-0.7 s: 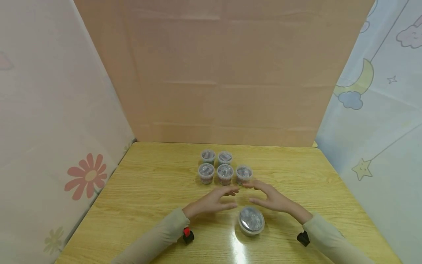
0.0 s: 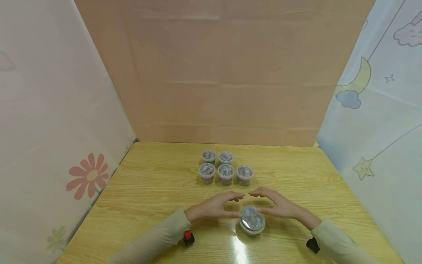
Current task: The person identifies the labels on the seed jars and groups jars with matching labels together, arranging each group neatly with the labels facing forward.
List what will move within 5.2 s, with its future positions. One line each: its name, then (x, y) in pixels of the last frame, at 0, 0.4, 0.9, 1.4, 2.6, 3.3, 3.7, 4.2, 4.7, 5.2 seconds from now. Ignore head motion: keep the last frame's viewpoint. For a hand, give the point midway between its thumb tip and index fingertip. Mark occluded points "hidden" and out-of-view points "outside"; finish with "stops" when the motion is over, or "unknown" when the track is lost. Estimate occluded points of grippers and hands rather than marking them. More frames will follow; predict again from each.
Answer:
large clear lidded seed jar: (252, 221) (252, 221) (252, 220) (252, 220) (250, 221) (246, 214) (242, 209) (239, 202) (238, 197) (235, 195)
left hand: (246, 207) (249, 213) (249, 217) (250, 220) (249, 219) (245, 212) (243, 209) (239, 203) (237, 197) (235, 196)
right hand: (257, 204) (258, 211) (258, 218) (258, 221) (258, 222) (254, 214) (250, 209) (247, 201) (244, 197) (242, 195)

